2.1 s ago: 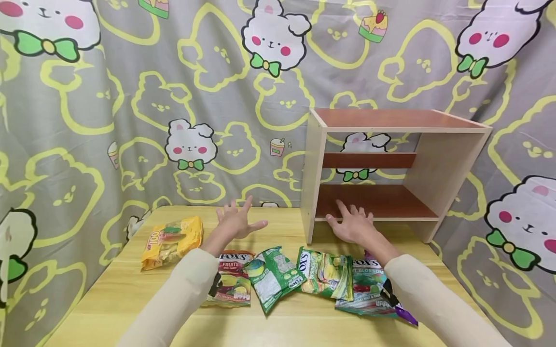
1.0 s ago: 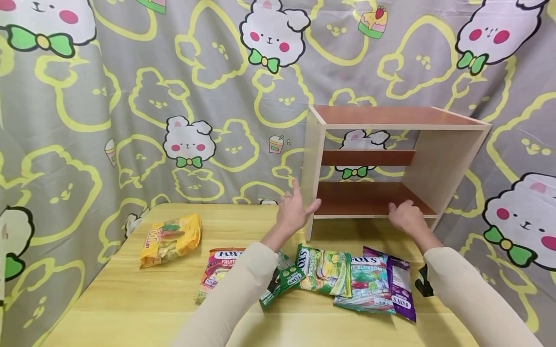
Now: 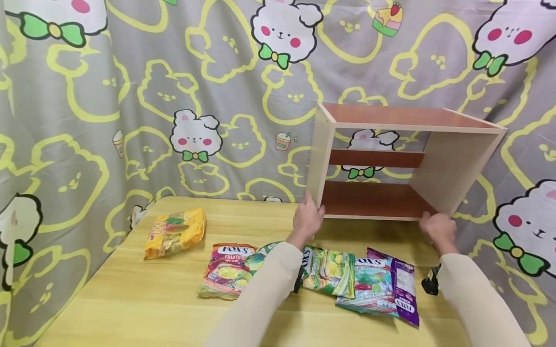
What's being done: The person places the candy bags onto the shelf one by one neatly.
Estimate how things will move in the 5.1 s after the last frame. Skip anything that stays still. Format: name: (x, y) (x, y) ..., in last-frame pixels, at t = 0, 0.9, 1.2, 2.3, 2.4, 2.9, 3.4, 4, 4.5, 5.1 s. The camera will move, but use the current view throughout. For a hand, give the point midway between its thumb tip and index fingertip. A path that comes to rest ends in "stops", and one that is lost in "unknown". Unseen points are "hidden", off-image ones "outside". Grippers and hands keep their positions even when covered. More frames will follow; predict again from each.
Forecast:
wooden shelf with reddish-brown boards: (393, 168) (393, 168) (393, 168) (393, 168) (392, 168) (376, 168) (351, 167) (315, 165) (304, 164) (303, 165)
left hand: (316, 197) (320, 210) (320, 211) (320, 214) (319, 215) (306, 213) (282, 211) (245, 209) (238, 206) (236, 208)
right hand: (439, 220) (452, 218) (453, 222) (453, 220) (451, 220) (438, 220) (413, 219) (376, 217) (367, 215) (364, 213)

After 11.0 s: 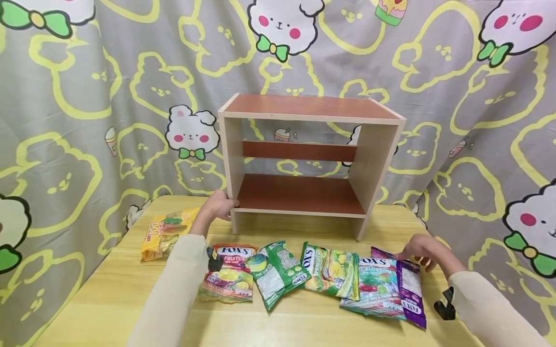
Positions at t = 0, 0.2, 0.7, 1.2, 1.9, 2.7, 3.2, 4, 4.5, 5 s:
teal Fox's mint candy bag: (375, 286) (375, 286) (375, 286) (375, 286) (375, 285) (374, 261) (374, 262) (374, 262) (374, 259) (376, 255)
right hand: (404, 257) (403, 258) (392, 255) (385, 268) (381, 268) (382, 244) (384, 248) (382, 259) (381, 256) (380, 251)

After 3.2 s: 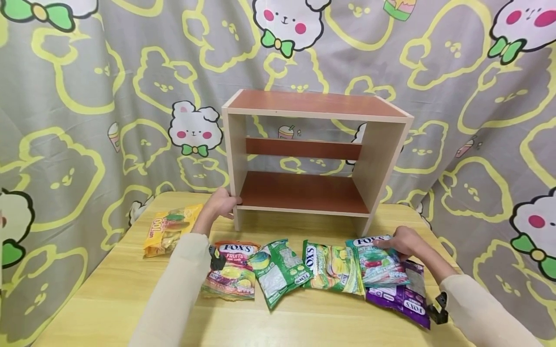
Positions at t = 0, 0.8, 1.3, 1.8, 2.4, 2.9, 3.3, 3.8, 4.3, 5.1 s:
teal Fox's mint candy bag: (378, 262) (377, 262) (377, 259) (380, 255) (382, 253) (383, 244) (367, 246) (346, 238) (338, 211) (327, 166)
right hand: (388, 248) (386, 259) (385, 256) (385, 251) (388, 240) (391, 229) (371, 233) (351, 229) (346, 201) (337, 148)

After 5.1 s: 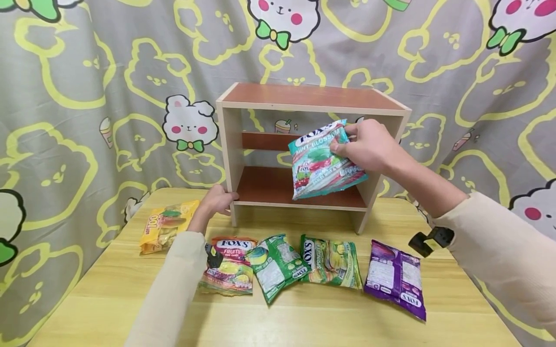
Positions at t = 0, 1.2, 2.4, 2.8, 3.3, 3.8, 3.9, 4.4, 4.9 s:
teal Fox's mint candy bag: (324, 161) (339, 99) (336, 102) (336, 102) (334, 100) (332, 100) stops
right hand: (334, 143) (362, 81) (352, 92) (353, 91) (354, 91) (363, 76) (351, 81) (326, 108) (323, 108)

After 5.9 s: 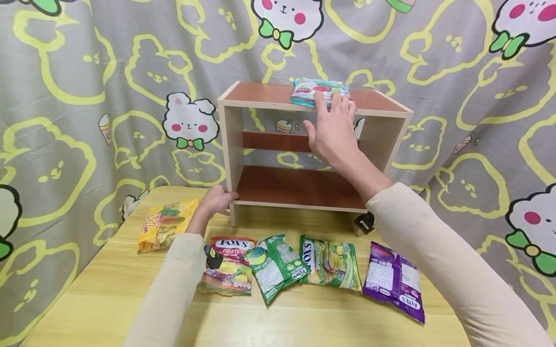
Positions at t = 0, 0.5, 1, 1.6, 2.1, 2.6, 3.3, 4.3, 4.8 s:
teal Fox's mint candy bag: (321, 93) (308, 92) (280, 91) (265, 90) (252, 90) stops
right hand: (311, 105) (298, 104) (268, 103) unknown

